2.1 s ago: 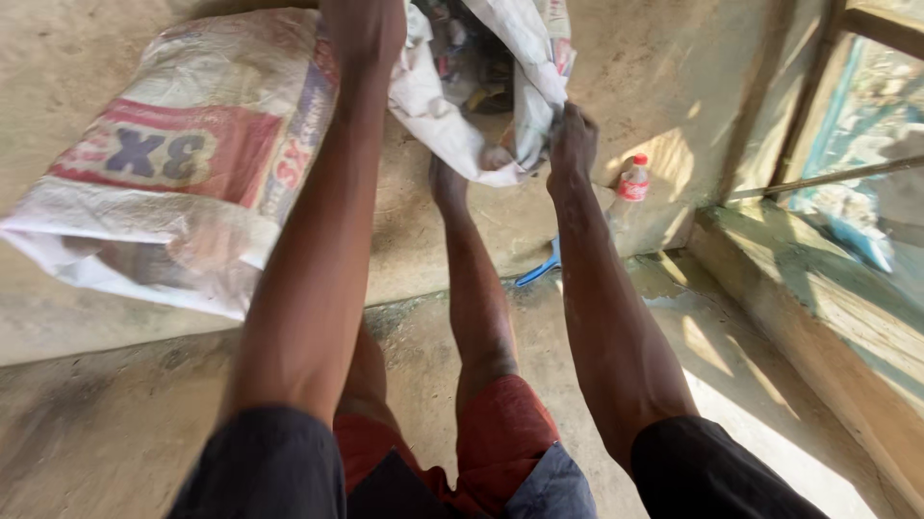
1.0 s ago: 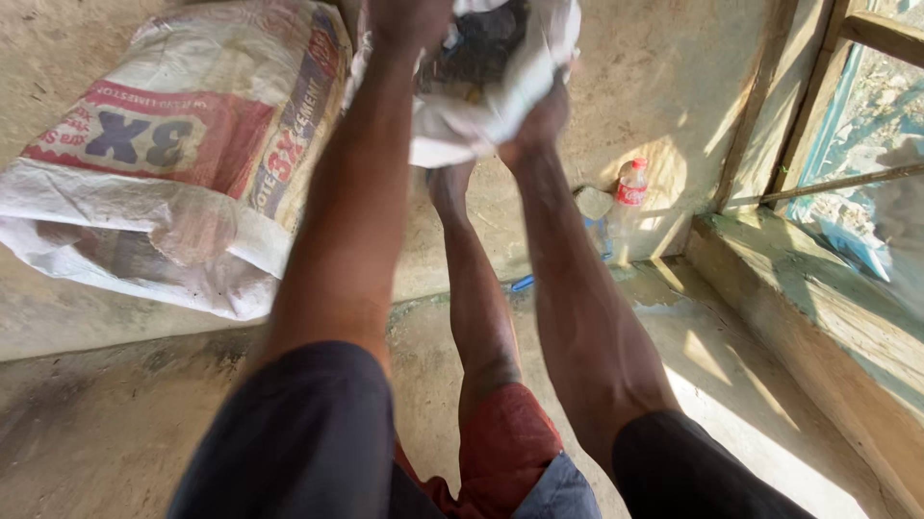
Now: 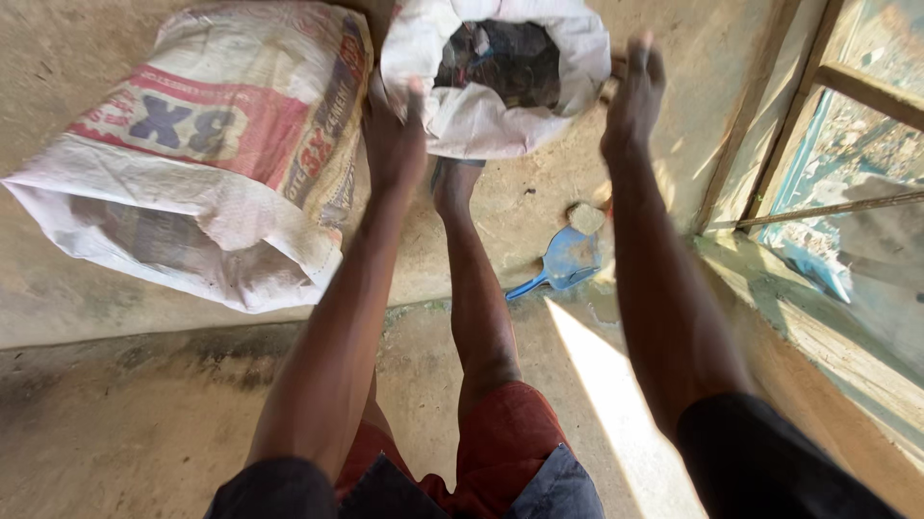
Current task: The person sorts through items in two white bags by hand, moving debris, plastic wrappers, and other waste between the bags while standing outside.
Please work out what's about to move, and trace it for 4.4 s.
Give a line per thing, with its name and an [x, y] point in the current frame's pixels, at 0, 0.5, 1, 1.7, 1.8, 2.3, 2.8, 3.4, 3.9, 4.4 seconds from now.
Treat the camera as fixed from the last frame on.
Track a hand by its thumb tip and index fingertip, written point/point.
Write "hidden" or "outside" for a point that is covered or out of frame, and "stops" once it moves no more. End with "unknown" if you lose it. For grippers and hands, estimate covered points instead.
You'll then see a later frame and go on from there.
large printed cement sack: [202, 156] [242, 158] [340, 124] [334, 126] [325, 117] [262, 74] [255, 121] [302, 150] [310, 154] [316, 152]
small white sack with rolled rim: [495, 69] [520, 74] stops
clear crumpled plastic wrapper: hidden hidden hidden hidden hidden hidden hidden hidden [474, 89] [186, 229]
left hand: [411, 84]/[378, 74] [187, 257]/[176, 251] [159, 160]/[183, 162] [242, 194]/[247, 188] [234, 193]/[244, 183] [32, 112]/[77, 91] [203, 239]/[219, 214] [268, 250]/[290, 232] [305, 254]/[296, 243] [315, 267]/[261, 241]
right hand: [639, 49]/[620, 52] [320, 261]/[372, 188] [398, 101]/[421, 76] [471, 91]/[496, 72] [493, 95]/[517, 80] [496, 40]/[505, 40] [473, 53]/[487, 21] [508, 45]/[514, 19] [507, 103]/[507, 98] [296, 224]/[284, 209]

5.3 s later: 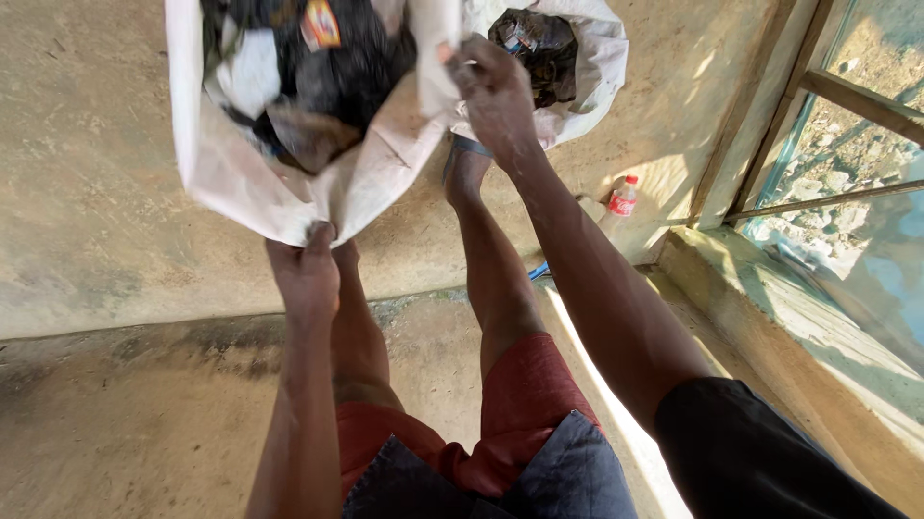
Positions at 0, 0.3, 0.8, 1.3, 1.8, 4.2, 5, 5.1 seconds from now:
large printed cement sack: [310, 104] [333, 116] [358, 122] [333, 137] [304, 153] [296, 112] [307, 95] [312, 93]
left hand: [324, 225]/[308, 209] [351, 238]/[325, 219] [383, 242]/[379, 230] [368, 264]/[369, 262] [223, 235]/[161, 219] [71, 13]/[78, 17] [348, 212]/[343, 195] [352, 208]/[356, 190]
right hand: [449, 62]/[460, 67] [496, 60]/[493, 64] [573, 75]/[560, 40] [318, 167]/[317, 176] [301, 176]/[280, 145] [432, 109]/[438, 90] [482, 71]/[511, 27] [484, 83]/[505, 31]

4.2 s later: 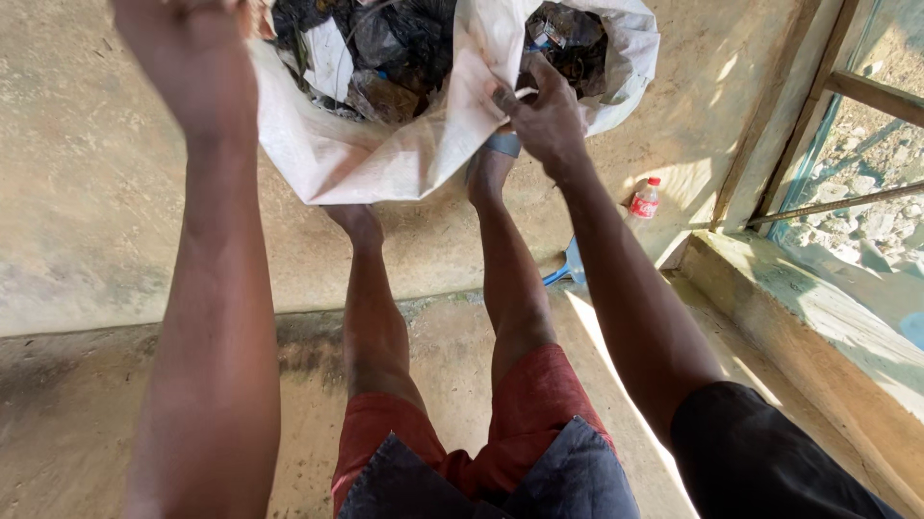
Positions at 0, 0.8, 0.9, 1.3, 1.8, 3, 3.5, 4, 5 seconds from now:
left hand: outside [421, 192]/[407, 178] [427, 187]/[421, 172] [429, 172]/[436, 167] [433, 168]/[437, 162] [437, 180]/[442, 177] [442, 173]/[450, 168] [432, 172]/[445, 169] [451, 182]/[459, 178]
right hand: [503, 88]/[508, 69] [534, 56]/[564, 11] [536, 68]/[558, 16] [513, 71]/[547, 12] [526, 30]/[544, 15] [495, 49]/[488, 41] [547, 37]/[551, 29] [561, 49]/[566, 38] [556, 37]/[563, 24]

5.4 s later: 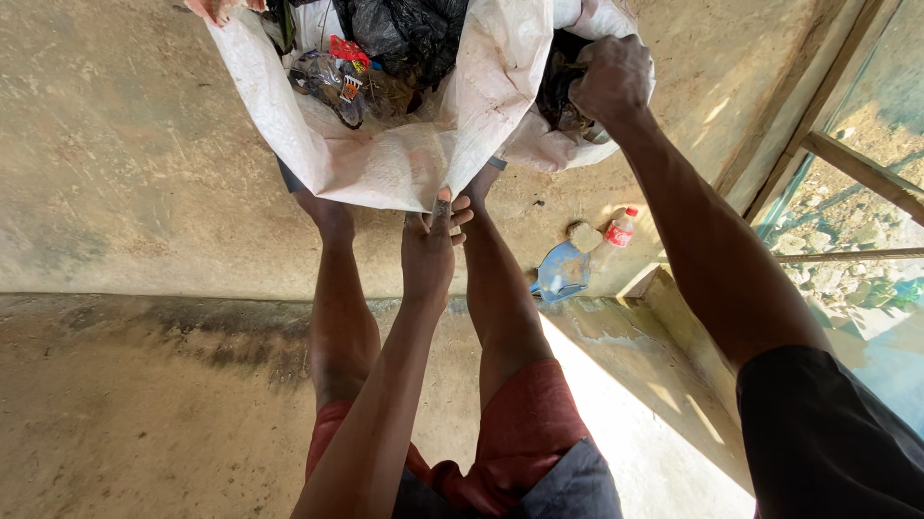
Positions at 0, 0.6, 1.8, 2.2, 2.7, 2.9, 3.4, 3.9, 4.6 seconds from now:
large printed cement sack: [383, 89] [405, 81] [396, 76] [398, 82] [416, 87] [418, 84] [430, 74] [438, 90] [434, 81]
bunch of green stalks and black plastic: [566, 79] [661, 100] [596, 51] [576, 78] [647, 104] [686, 134] [754, 236] [430, 75] [426, 43]
left hand: [444, 193]/[451, 193] [442, 198]/[446, 197] [442, 226]/[449, 220] [449, 208]/[440, 203] [452, 198]/[451, 196] [459, 199]/[458, 200] [468, 197]/[467, 213] [473, 201]/[464, 214] [470, 210]/[467, 209]
right hand: [592, 80]/[585, 64] [707, 148]/[714, 134] [556, 70]/[580, 56] [598, 67]/[609, 47] [673, 148]/[683, 110] [724, 201]/[739, 150] [716, 264]/[754, 186] [485, 133]/[506, 58] [389, 102]/[388, 50]

